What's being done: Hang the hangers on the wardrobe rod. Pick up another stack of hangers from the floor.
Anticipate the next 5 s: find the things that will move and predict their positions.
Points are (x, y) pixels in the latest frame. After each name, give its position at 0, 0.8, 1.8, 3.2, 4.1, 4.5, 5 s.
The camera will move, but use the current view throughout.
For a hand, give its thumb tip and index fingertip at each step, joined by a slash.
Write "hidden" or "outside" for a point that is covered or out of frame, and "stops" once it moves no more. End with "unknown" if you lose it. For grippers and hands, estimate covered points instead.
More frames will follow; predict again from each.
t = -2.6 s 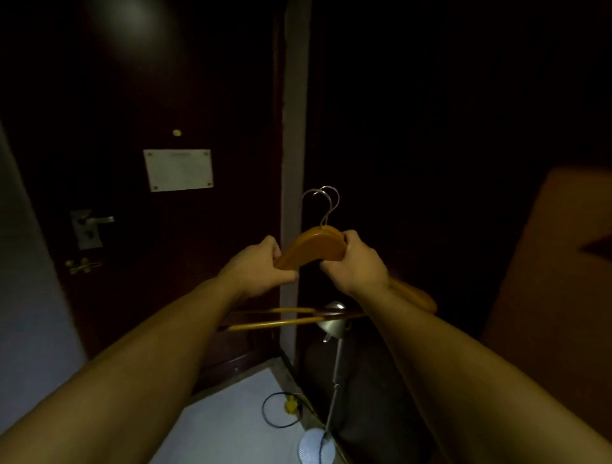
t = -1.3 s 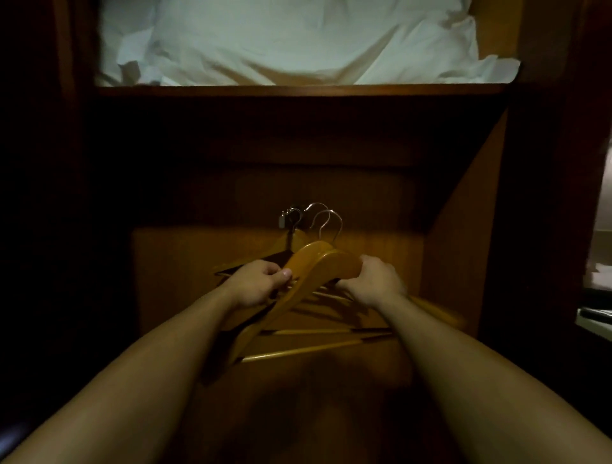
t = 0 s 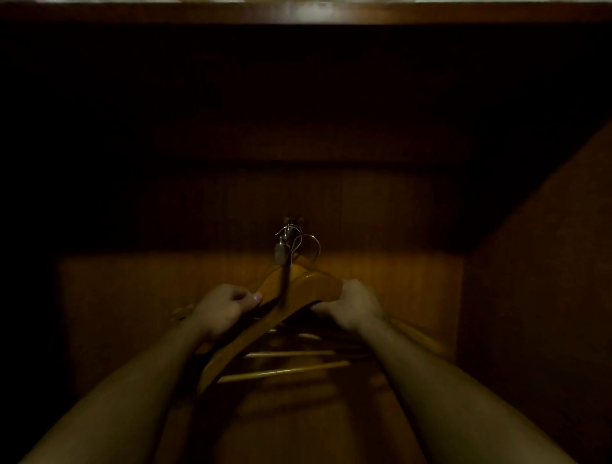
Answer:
wooden hanger with metal hook: (311, 291) (299, 278) (278, 298) hidden hidden hidden hidden
left hand: (259, 292)/(259, 307) (268, 294)/(260, 283) (238, 329)/(227, 309) unknown
right hand: (312, 305)/(327, 296) (293, 291)/(319, 275) (268, 315)/(291, 296) unknown

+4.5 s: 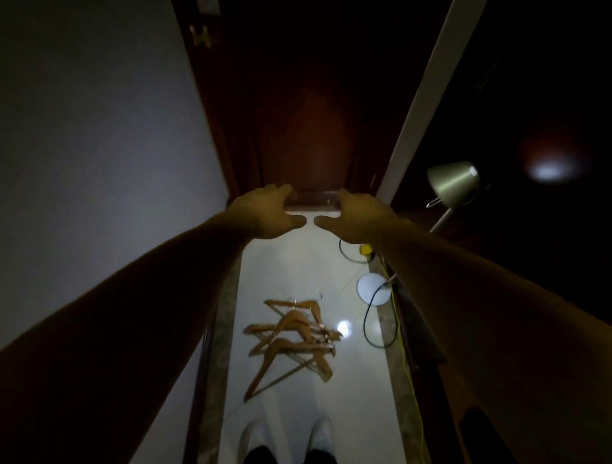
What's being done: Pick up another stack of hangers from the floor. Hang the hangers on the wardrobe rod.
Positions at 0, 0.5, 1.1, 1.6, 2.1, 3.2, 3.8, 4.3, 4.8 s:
wooden hanger with metal hook: (293, 323) (293, 323) (293, 323) (294, 316) (296, 316) (305, 311) (322, 229) (352, 103) outside
wooden hanger with metal hook: (283, 352) (283, 352) (283, 352) (283, 352) (287, 341) (296, 341) (310, 268) (336, 155) outside
left hand: (306, 218)/(294, 196) (287, 296)/(281, 283) (281, 322)/(276, 313) (286, 330)/(282, 323) (290, 324)/(286, 317) (296, 319)/(293, 317) (317, 240)/(306, 240) (346, 115)/(335, 116) outside
right hand: (314, 216)/(337, 201) (291, 295)/(306, 289) (291, 327)/(295, 317) (292, 342)/(296, 328) (288, 344)/(288, 332) (303, 342)/(301, 333) (320, 271)/(322, 262) (343, 168)/(353, 143) outside

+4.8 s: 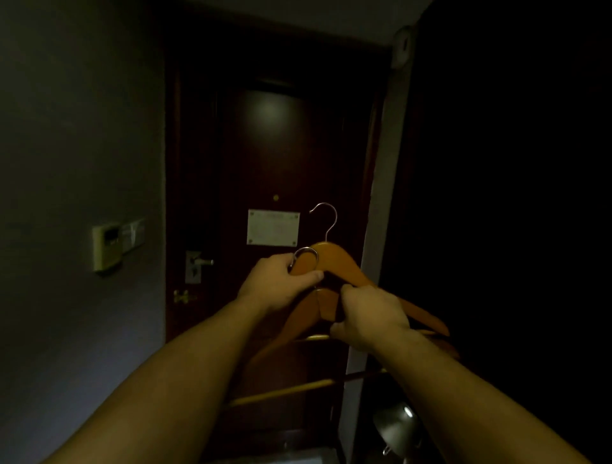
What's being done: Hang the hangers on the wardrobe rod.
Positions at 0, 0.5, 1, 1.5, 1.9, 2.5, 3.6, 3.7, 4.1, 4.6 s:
wooden hanger with metal hook: (329, 262) (426, 237) outside hidden hidden hidden hidden hidden hidden hidden
wooden hanger with metal hook: (319, 310) (407, 300) hidden hidden hidden hidden hidden hidden hidden hidden
left hand: (321, 271)/(308, 280) (415, 247)/(392, 259) outside unknown
right hand: (330, 325)/(341, 311) (426, 319)/(447, 311) outside unknown

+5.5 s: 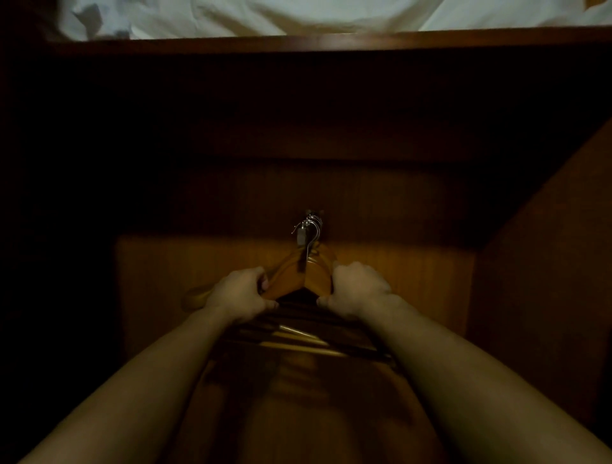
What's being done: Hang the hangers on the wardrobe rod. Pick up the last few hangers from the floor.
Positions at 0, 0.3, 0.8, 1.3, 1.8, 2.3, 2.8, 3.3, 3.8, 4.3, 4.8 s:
wooden hanger with metal hook: (306, 279) (293, 282) (275, 301) (317, 320) (317, 320) hidden hidden hidden hidden hidden hidden
left hand: (277, 304)/(266, 290) (271, 306)/(263, 289) (256, 284)/(251, 260) (213, 293)/(202, 269) outside unknown
right hand: (316, 298)/(334, 273) (306, 282)/(318, 259) (282, 279)/(293, 275) (220, 286)/(231, 280) outside unknown

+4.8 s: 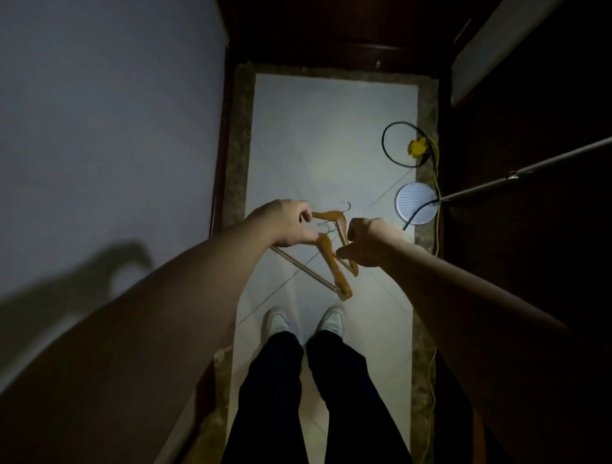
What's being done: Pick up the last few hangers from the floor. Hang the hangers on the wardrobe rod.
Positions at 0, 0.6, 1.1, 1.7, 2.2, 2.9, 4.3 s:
wooden hanger with metal hook: (334, 219) (334, 219) (334, 219) (334, 219) (334, 219) (335, 220) (424, 167)
wooden hanger with metal hook: (318, 246) (318, 246) (318, 246) (324, 243) (336, 240) (342, 242) (459, 211)
left hand: (325, 238)/(315, 220) (321, 246)/(317, 236) (326, 240)/(325, 229) (318, 241)/(321, 234) (338, 236)/(338, 234) (334, 222)/(331, 210) (441, 163)/(414, 135)
right hand: (335, 250)/(351, 239) (329, 260)/(338, 258) (329, 242)/(336, 243) (322, 247)/(328, 240) (331, 238)/(343, 235) (338, 247)/(341, 242) (441, 202)/(442, 207)

